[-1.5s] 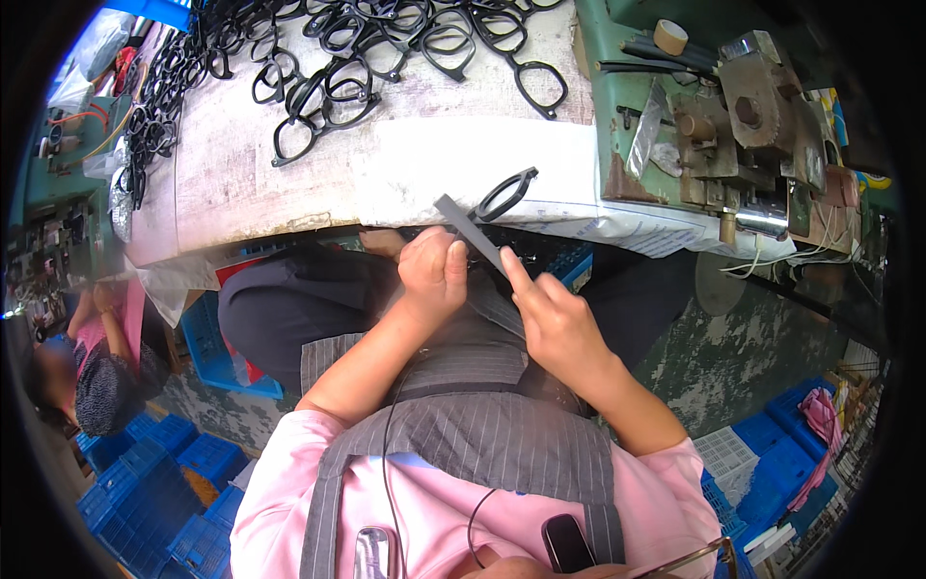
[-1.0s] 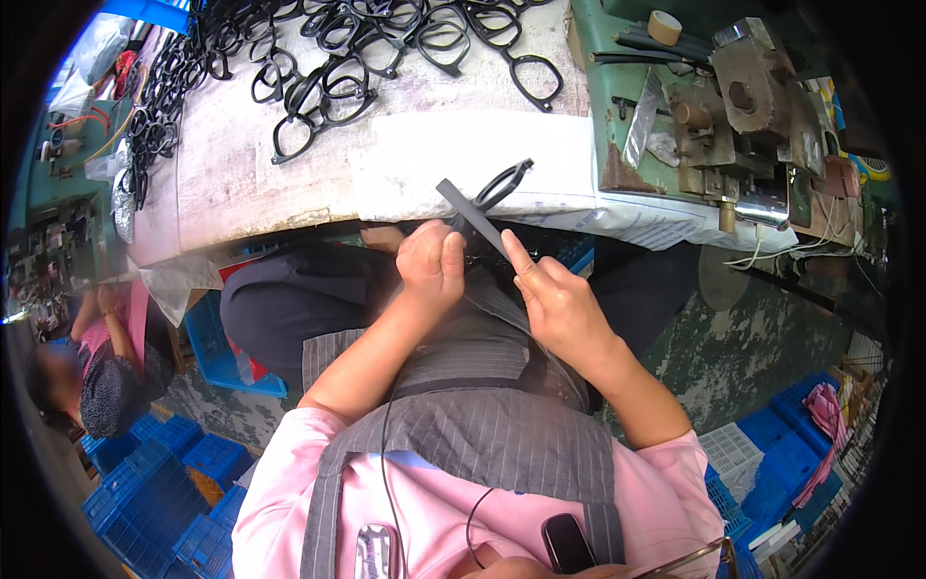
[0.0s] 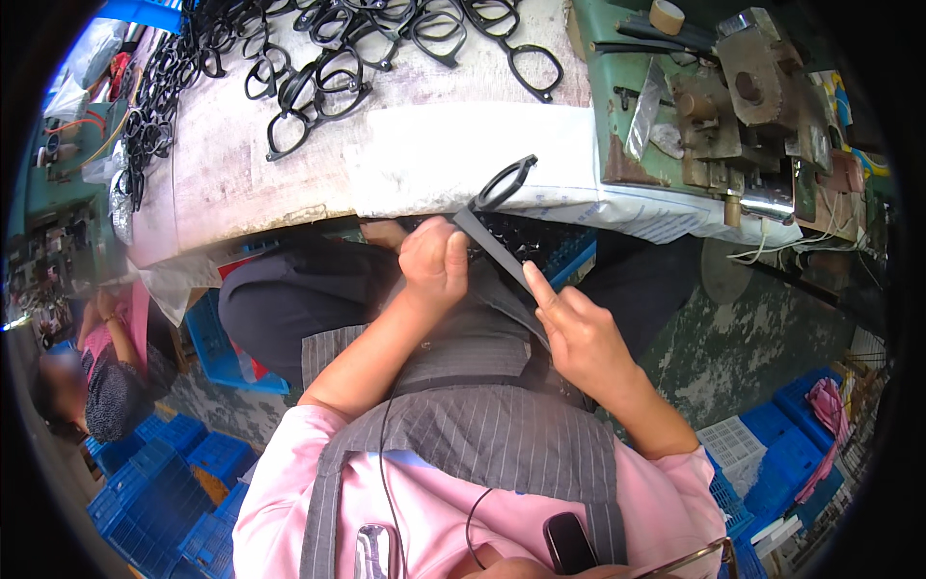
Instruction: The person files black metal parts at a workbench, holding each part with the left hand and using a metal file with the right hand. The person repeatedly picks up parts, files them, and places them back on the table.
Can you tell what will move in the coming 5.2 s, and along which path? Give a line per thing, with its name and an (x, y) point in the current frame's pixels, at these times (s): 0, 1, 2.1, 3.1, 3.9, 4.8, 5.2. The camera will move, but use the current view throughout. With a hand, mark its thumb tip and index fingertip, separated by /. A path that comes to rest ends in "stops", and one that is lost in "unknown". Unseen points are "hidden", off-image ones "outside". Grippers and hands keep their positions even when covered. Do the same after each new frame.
flat metal hand file: (495, 250) (478, 217) (555, 224) (543, 224) (499, 222) (494, 244) (491, 244)
black eyeglass frame: (512, 43) (512, 43) (512, 43) (439, 146) (487, 194) (481, 210) (481, 211)
left hand: (457, 230)/(460, 236) (451, 227)/(455, 219) (514, 188)/(521, 167) (414, 151)/(428, 176) (458, 238)/(474, 242) (467, 231)/(463, 237) (468, 231)/(463, 235)
right hand: (539, 308)/(525, 256) (524, 285)/(510, 233) (570, 286)/(578, 238) (554, 279)/(561, 235) (536, 280)/(529, 233) (529, 305)/(522, 253) (535, 305)/(526, 254)

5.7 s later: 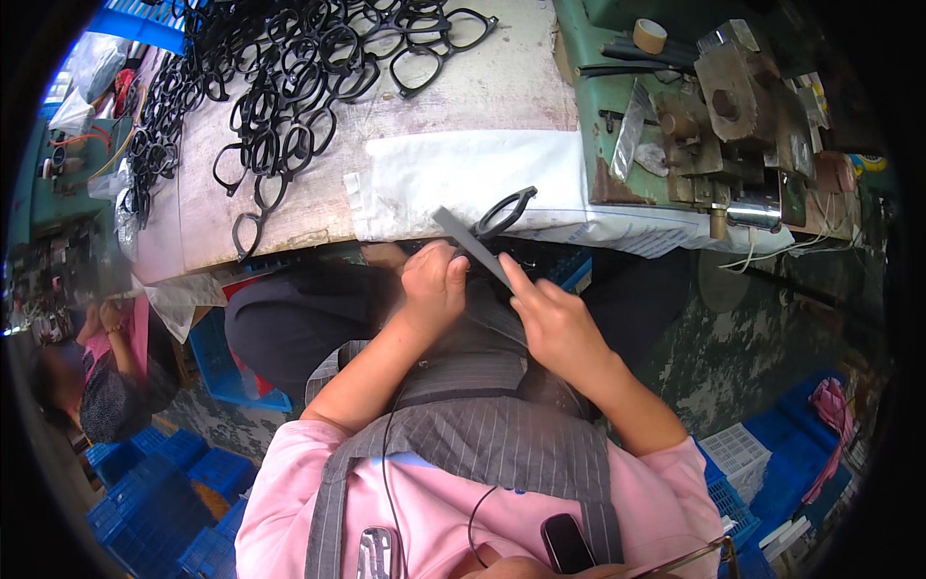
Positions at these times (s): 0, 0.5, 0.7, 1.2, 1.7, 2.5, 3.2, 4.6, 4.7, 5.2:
flat metal hand file: (475, 248) (466, 229) (473, 243) (489, 271) (490, 270) (484, 262) (467, 182) (551, 252) (544, 261) (501, 276)
right hand: (515, 308)/(506, 258) (507, 293)/(497, 245) (518, 303)/(516, 255) (539, 341)/(519, 295) (539, 335)/(516, 282) (534, 328)/(514, 275) (518, 238)/(525, 213) (552, 301)/(541, 270) (549, 310)/(546, 274) (548, 336)/(527, 292)

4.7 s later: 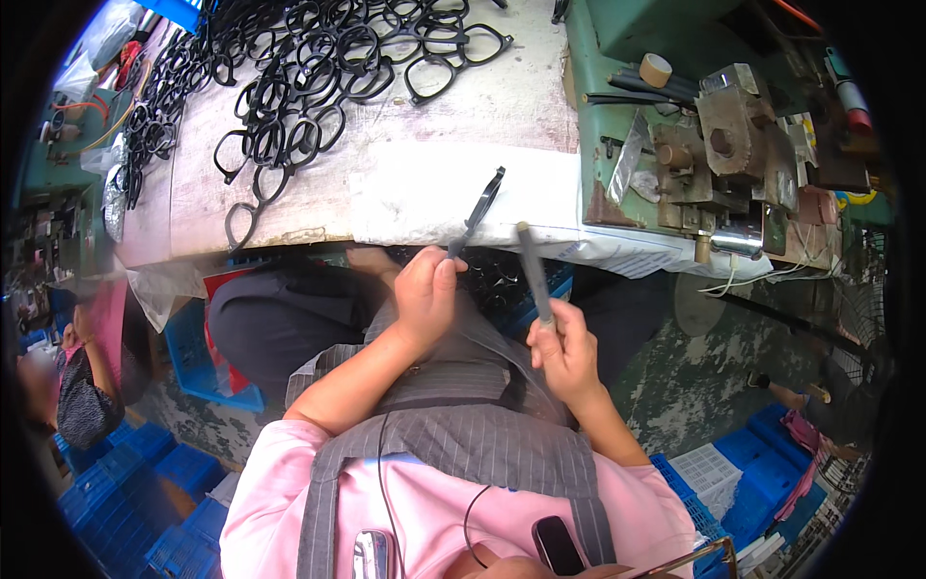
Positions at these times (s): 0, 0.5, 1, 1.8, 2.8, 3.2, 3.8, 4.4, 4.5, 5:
flat metal hand file: (535, 275) (493, 287) (483, 263) (480, 257) (470, 249) (467, 246) (478, 275) (460, 256) (483, 258) (480, 259)
black eyeglass frame: (469, 229) (471, 238) (473, 240) (476, 244) (475, 247) (475, 247) (473, 247) (425, 242) (438, 232) (443, 227)
left hand: (450, 260)/(456, 265) (461, 262)/(455, 270) (460, 260)/(451, 270) (462, 264)/(457, 273) (459, 267)/(455, 270) (462, 267)/(454, 274) (459, 266)/(454, 274) (418, 263)/(416, 252) (424, 255)/(426, 246) (430, 244)/(432, 235)
right hand: (538, 323)/(536, 287) (534, 348)/(519, 304) (531, 330)/(507, 283) (524, 322)/(508, 276) (527, 311)/(499, 269) (517, 315)/(498, 269) (533, 332)/(505, 289) (508, 315)/(482, 269) (524, 317)/(501, 274) (514, 312)/(497, 273)

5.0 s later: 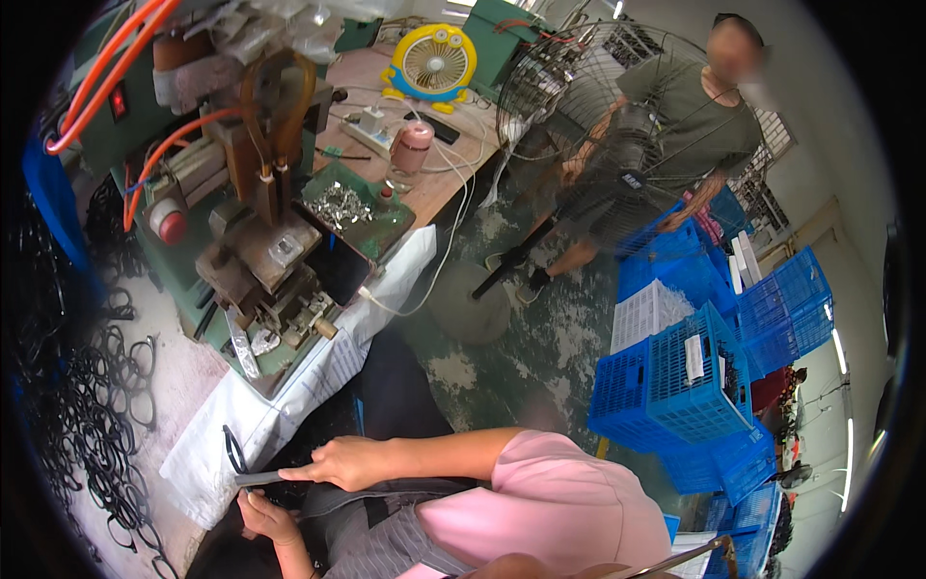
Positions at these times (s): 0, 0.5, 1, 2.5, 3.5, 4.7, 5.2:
flat metal hand file: (265, 478) (267, 474) (294, 479) (278, 476) (299, 446) (301, 442) (304, 475)
black eyeglass frame: (243, 475) (246, 471) (255, 458) (258, 462) hidden hidden hidden
black eyeglass frame: hidden hidden hidden hidden (135, 470) (239, 466) (252, 465)
left hand: (247, 492)/(246, 484) (250, 489)/(254, 484) (265, 486)/(263, 483) (265, 488)/(268, 489) (151, 490)/(152, 490) (255, 490)/(257, 491) (274, 486)/(272, 487)
right hand: (318, 480)/(280, 474) (319, 477)/(278, 469) (353, 469)/(313, 465) (338, 478)/(298, 473) (341, 466)/(312, 444) (336, 449)/(306, 450) (348, 483)/(312, 465)

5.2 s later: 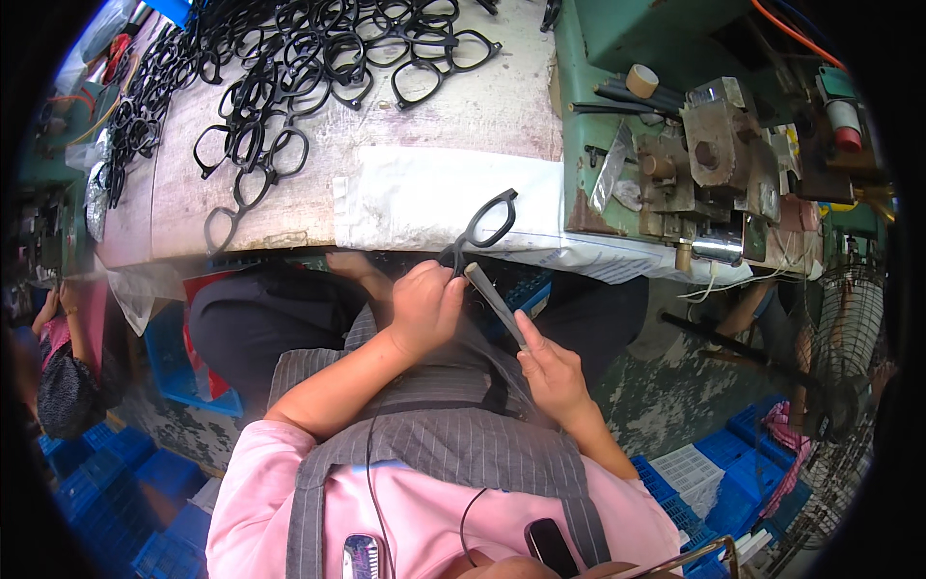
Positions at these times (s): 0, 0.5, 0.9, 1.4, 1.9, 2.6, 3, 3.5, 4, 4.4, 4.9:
flat metal hand file: (498, 305) (463, 255) (460, 252) (449, 243) (463, 260) (461, 262) (462, 264) (458, 278) (452, 275) (453, 253) (495, 248)
left hand: (461, 282)/(455, 279) (446, 269)/(441, 278) (442, 267)/(438, 279) (443, 269)/(439, 279) (439, 266)/(438, 273) (446, 269)/(440, 282) (448, 273)/(443, 275) (455, 279)/(442, 273) (455, 281)/(445, 273) (459, 277)/(444, 272) (428, 238)/(415, 227)
right hand: (521, 353)/(523, 310) (499, 323)/(490, 272) (497, 322)/(488, 271) (491, 314)/(479, 262) (507, 325)/(499, 273) (494, 329)/(486, 279) (499, 329)/(487, 281) (498, 336)/(483, 288) (501, 337)/(479, 295) (496, 311)/(491, 261) (493, 296)/(508, 290)

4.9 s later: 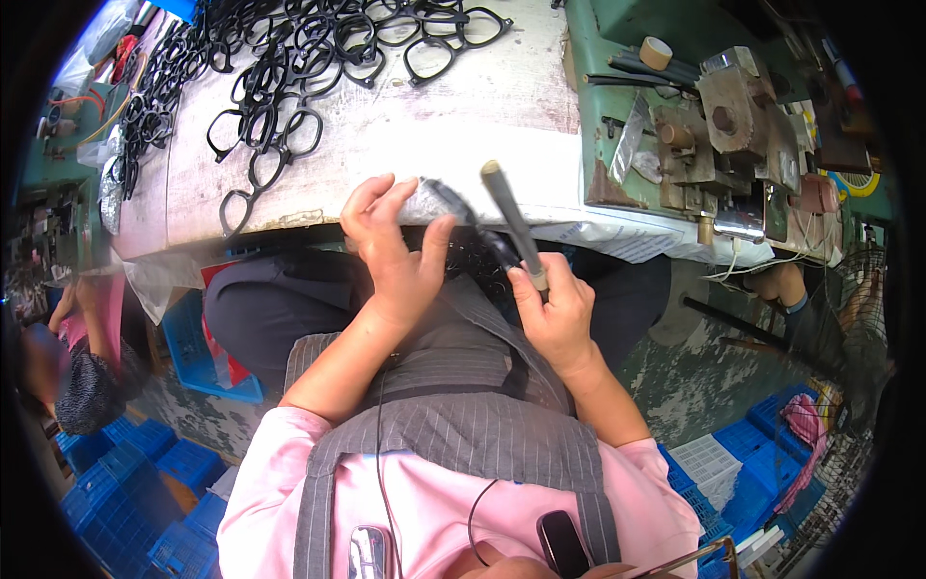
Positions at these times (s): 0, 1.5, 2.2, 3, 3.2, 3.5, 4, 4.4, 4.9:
flat metal hand file: (514, 221) (483, 231) (502, 252) (517, 255) (491, 231) (497, 238) (569, 280) (480, 224) (496, 238)
black eyeglass frame: (480, 232) (489, 233) (492, 232) (504, 234) stops
left hand: (445, 211)/(432, 200) (482, 250)/(467, 246) (487, 253)/(469, 248) (499, 256)/(481, 253) (494, 254)/(476, 253) (497, 256)/(475, 256) (492, 255)/(476, 250) stops
right hand: (512, 271)/(529, 264) (519, 287)/(510, 241) (532, 300)/(527, 256) (541, 296)/(530, 254) (528, 284)/(519, 240) (529, 289)/(521, 241) (575, 323)/(572, 283) (522, 283)/(515, 234) (532, 291)/(524, 243)

